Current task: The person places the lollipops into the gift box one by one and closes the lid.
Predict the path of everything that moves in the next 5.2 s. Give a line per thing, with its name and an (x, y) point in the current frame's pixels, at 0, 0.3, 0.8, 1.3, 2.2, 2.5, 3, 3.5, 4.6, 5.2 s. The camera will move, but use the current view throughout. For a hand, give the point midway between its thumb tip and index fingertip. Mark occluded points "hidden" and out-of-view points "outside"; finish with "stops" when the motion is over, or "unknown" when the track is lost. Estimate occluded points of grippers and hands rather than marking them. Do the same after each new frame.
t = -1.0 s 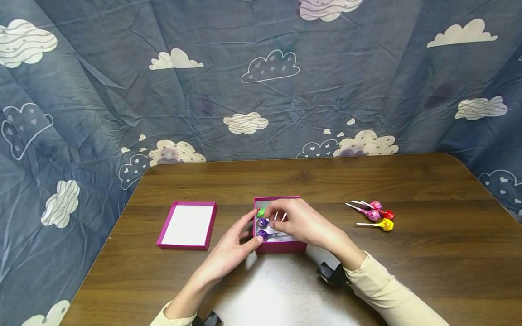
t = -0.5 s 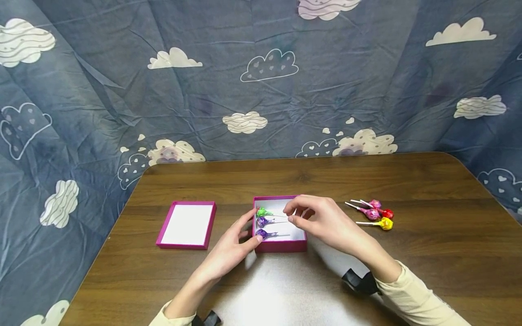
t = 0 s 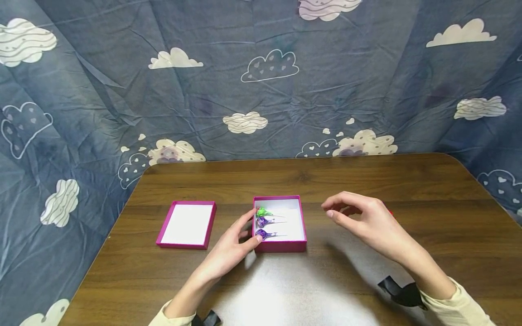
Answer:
yellow lollipop: (384, 224) (384, 224) (384, 224) (384, 226) (385, 235) (381, 238) (372, 243) (368, 239) (344, 225) (321, 217)
right hand: (331, 210) (355, 209) (382, 214) (390, 224) (384, 237) (384, 241) (377, 244) (370, 241) (346, 227) (325, 218)

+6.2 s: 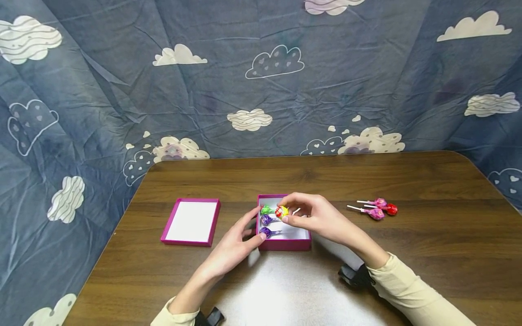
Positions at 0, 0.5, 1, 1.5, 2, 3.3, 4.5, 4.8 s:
yellow lollipop: (283, 213) (272, 224) (269, 233) (268, 235) stops
right hand: (288, 213) (281, 225) (281, 233) (280, 235) (282, 234) (308, 215) (367, 215) (374, 215)

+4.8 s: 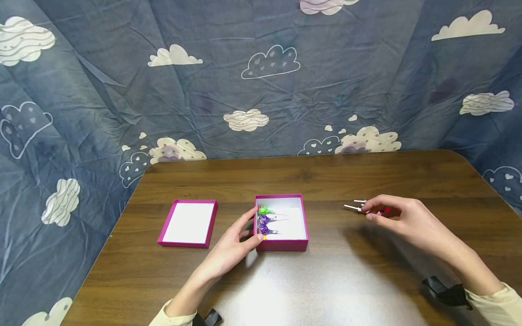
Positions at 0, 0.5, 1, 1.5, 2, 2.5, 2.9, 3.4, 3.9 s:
pink lollipop: (372, 213) (372, 213) (371, 213) (370, 213) (370, 224) (368, 231) (364, 231) (360, 227) (354, 225)
right hand: (371, 214) (378, 213) (378, 214) (375, 216) (373, 226) (372, 230) (367, 232) (362, 230) (357, 225)

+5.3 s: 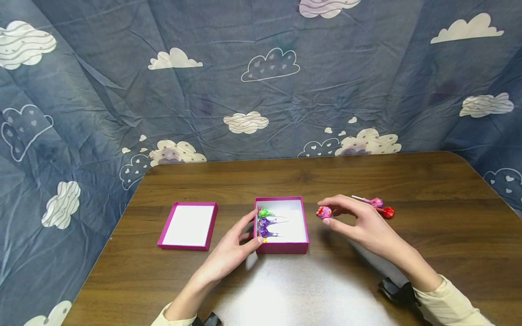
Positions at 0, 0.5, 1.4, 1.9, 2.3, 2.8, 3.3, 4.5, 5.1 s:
pink lollipop: (325, 213) (304, 211) (280, 210) (274, 211) (271, 213) stops
right hand: (327, 213) (307, 212) (285, 210) (278, 212) (276, 213) (276, 215) (279, 214) (298, 206) (340, 201)

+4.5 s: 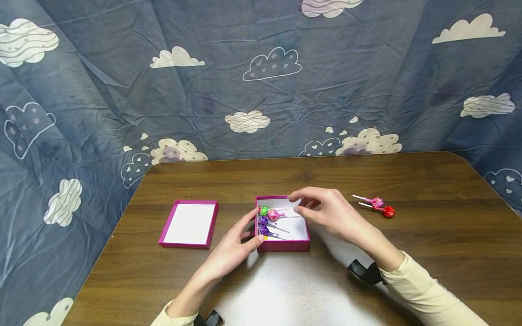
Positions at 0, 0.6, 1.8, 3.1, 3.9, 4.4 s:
red lollipop: (388, 212) hidden (387, 211) (377, 224) (366, 222) (356, 220)
right hand: (300, 205) (341, 200) (387, 209) (377, 224) (367, 222) (357, 220)

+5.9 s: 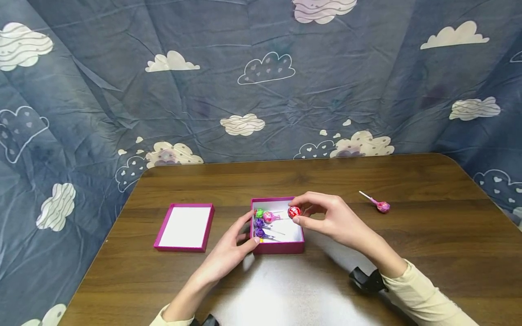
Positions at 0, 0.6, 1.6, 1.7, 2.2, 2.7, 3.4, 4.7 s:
red lollipop: (294, 212) (274, 218) (267, 226) stops
right hand: (299, 213) (280, 220) (273, 228) (274, 228) (275, 228) (278, 227) (277, 222) (310, 215)

